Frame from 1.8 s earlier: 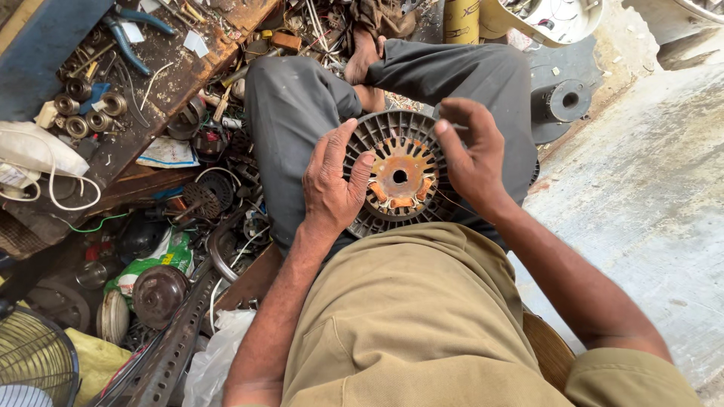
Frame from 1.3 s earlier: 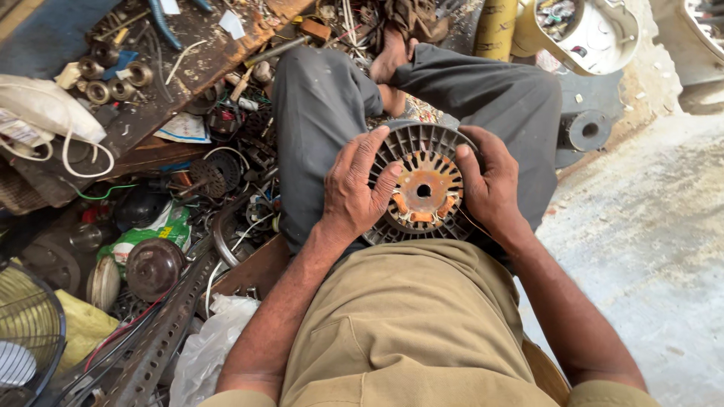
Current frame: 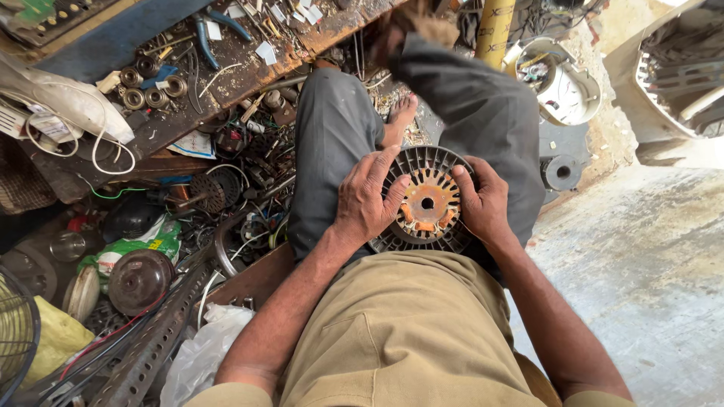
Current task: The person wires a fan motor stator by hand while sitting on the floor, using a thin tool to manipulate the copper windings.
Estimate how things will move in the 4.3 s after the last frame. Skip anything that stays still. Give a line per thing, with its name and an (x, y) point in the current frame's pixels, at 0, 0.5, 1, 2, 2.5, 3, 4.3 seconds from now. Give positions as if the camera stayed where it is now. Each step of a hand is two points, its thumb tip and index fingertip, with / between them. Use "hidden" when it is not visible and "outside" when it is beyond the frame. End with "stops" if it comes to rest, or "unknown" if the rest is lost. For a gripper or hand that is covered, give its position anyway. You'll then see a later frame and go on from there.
left hand: (406, 177)/(393, 147) (405, 175)/(393, 145) (406, 176)/(394, 145) (405, 175)/(393, 144) (406, 175)/(393, 144) (405, 176)/(393, 146) (304, 121)/(296, 106)

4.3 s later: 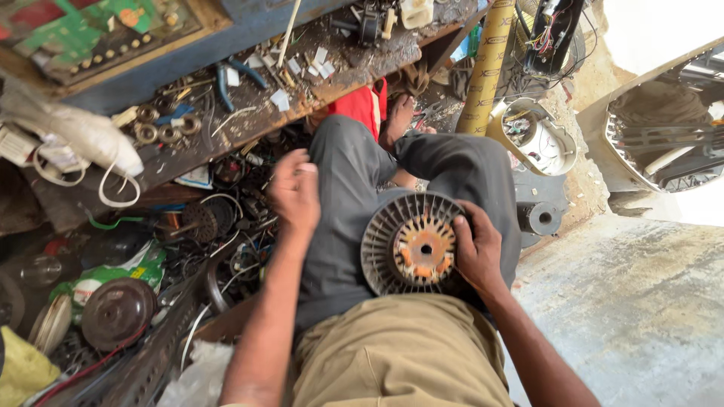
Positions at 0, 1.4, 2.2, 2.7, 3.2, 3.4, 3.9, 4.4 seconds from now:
fan motor stator with copper windings: (425, 250) (436, 276) (411, 246) (418, 240) (416, 274) (428, 264) (426, 256) (429, 257)
large ribbed dark plastic spool: (414, 243) (424, 270) (406, 237) (402, 225) (409, 263) (417, 252) (428, 247) (429, 246)
thin copper wire: hidden hidden hidden hidden hidden hidden (458, 289) (437, 268)
left hand: (313, 169)/(305, 155) (331, 122)/(335, 127) (372, 210)/(370, 191) (420, 265)/(426, 207) (421, 304)/(432, 246) (428, 307)/(435, 236) (411, 280)/(408, 229) (420, 263)/(414, 239)
right hand: (460, 218)/(459, 204) (469, 239)/(464, 229) (452, 222)/(456, 208) (444, 215)/(456, 200) (454, 250)/(460, 236) (465, 238)/(472, 224) (452, 283)/(450, 252) (440, 274)/(440, 260)

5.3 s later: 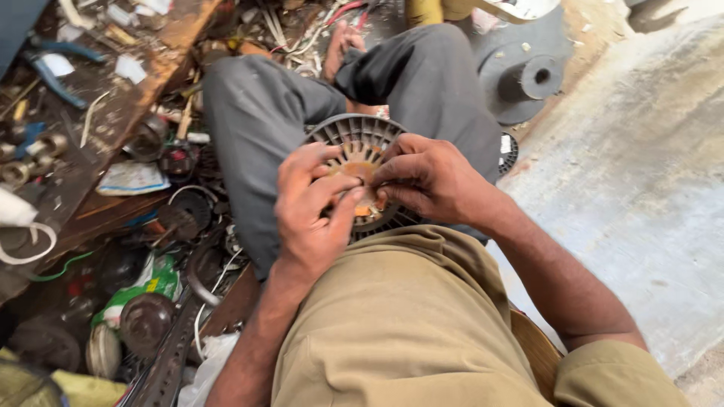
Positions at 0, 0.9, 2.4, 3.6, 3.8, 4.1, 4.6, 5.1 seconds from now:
fan motor stator with copper windings: (361, 181) (376, 180) (343, 178) stops
thin copper wire: (369, 187) (364, 189) (346, 192) (350, 190) (348, 186) (348, 184) stops
left hand: (363, 190)/(356, 176) (351, 196)/(341, 186) (338, 196)/(299, 153) (345, 192)/(318, 158) (346, 195)/(318, 155) (341, 194)/(309, 148) (344, 187)/(317, 148) (348, 192)/(324, 153)
right hand: (388, 196)/(378, 180) (390, 195)/(383, 179) (356, 195)/(352, 184) (360, 194)/(359, 180) (358, 192)/(360, 186) (358, 183)/(355, 179) (356, 190)/(359, 183) (364, 179)/(361, 177)

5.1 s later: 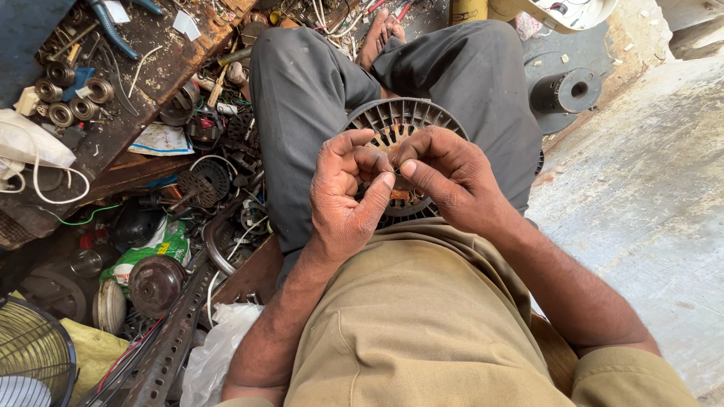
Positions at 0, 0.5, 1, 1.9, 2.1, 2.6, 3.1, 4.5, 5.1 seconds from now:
fan motor stator with copper windings: (396, 156) (396, 156) (396, 156) (396, 156) (396, 156) (396, 156) (396, 156) (396, 156) (405, 168)
thin copper wire: (396, 166) (395, 166) (387, 169) (373, 160) (374, 162) (379, 159) (389, 147) (416, 134) (407, 181)
left hand: (388, 177)/(370, 136) (387, 178)/(365, 129) (369, 162)/(354, 127) (377, 168)/(347, 124) (375, 168)/(344, 122) (377, 167)/(346, 123) (384, 177)/(369, 133) (402, 137)/(412, 118) (381, 185)/(388, 167)
right hand: (408, 166)/(405, 164) (406, 166)/(402, 167) (403, 171)/(399, 168) (392, 165)/(388, 163) (390, 166)/(388, 163) (394, 164)/(391, 162) (410, 148)/(406, 147) (424, 150)/(427, 134) (429, 181)/(428, 163)

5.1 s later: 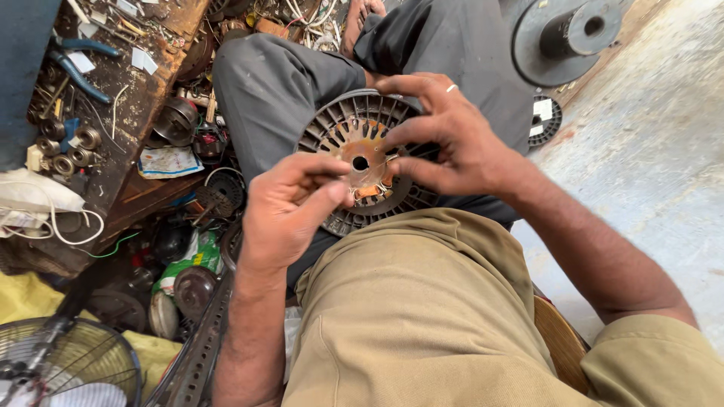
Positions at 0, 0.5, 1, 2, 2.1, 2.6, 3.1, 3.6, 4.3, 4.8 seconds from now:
large ribbed dark plastic spool: (364, 158) (369, 149) (372, 149) (367, 146) (366, 146) (369, 139) (370, 138) (370, 140) (373, 145) (375, 146)
thin copper wire: (369, 175) (353, 169) (369, 168) (367, 171) (368, 171) (382, 185) (374, 175) stops
left hand: (339, 186)/(345, 165) (316, 185)/(312, 136) (351, 192)/(308, 121) (348, 183)/(346, 163) (352, 184)/(346, 173) (352, 218)/(374, 207) (340, 202)/(343, 135) (365, 191)/(370, 141) (369, 214)/(354, 135) (379, 191)/(368, 134)
right hand: (395, 170)/(388, 151) (387, 180)/(386, 165) (386, 175)/(384, 158) (389, 178)/(391, 165) stops

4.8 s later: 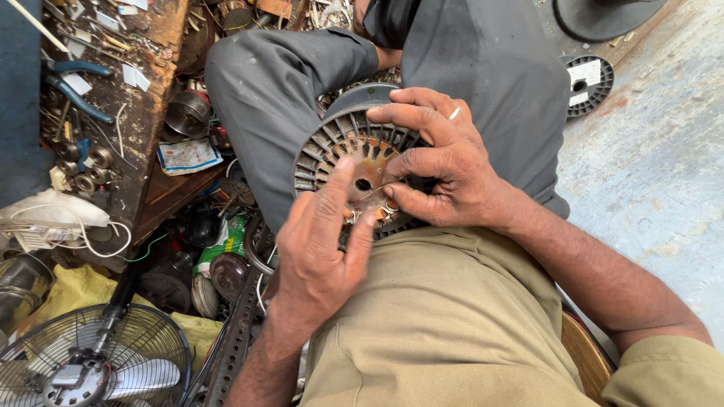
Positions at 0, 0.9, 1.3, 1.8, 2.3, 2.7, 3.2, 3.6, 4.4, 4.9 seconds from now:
fan motor stator with copper windings: (364, 183) (367, 177) (364, 165) (370, 180) (363, 186) (362, 183) (370, 184) (372, 185) (360, 189) (362, 182)
thin copper wire: (371, 193) (384, 196) (388, 184) (373, 186) (371, 187) (380, 196) (379, 188) (375, 182) (384, 205) (375, 185)
left hand: (371, 213)/(349, 160) (361, 229)/(344, 158) (373, 198)/(379, 154) (357, 174)/(346, 160) (363, 244)/(344, 235) (354, 248)/(366, 235) (362, 197)/(342, 154) (356, 180)/(355, 148) (366, 263)/(390, 255) (347, 194)/(335, 143)

